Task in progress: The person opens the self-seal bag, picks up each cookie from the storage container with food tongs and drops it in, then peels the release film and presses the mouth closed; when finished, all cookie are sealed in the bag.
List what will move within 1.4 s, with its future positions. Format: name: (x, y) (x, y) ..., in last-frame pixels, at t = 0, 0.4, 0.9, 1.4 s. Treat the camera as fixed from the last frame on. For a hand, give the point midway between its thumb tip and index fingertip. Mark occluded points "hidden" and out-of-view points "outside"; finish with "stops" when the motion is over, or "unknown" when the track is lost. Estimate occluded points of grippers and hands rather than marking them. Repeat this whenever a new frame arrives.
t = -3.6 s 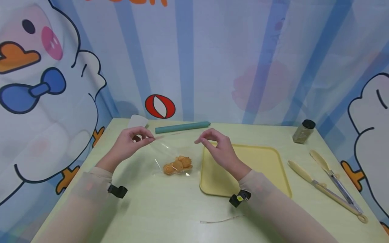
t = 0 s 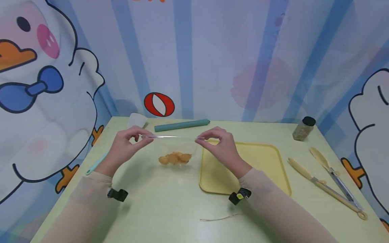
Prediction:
clear self-seal bag of cookies: (175, 151) (175, 164) (172, 167) (172, 167)
left hand: (156, 137) (152, 144) (154, 141) (159, 140)
right hand: (197, 138) (200, 148) (196, 143) (195, 142)

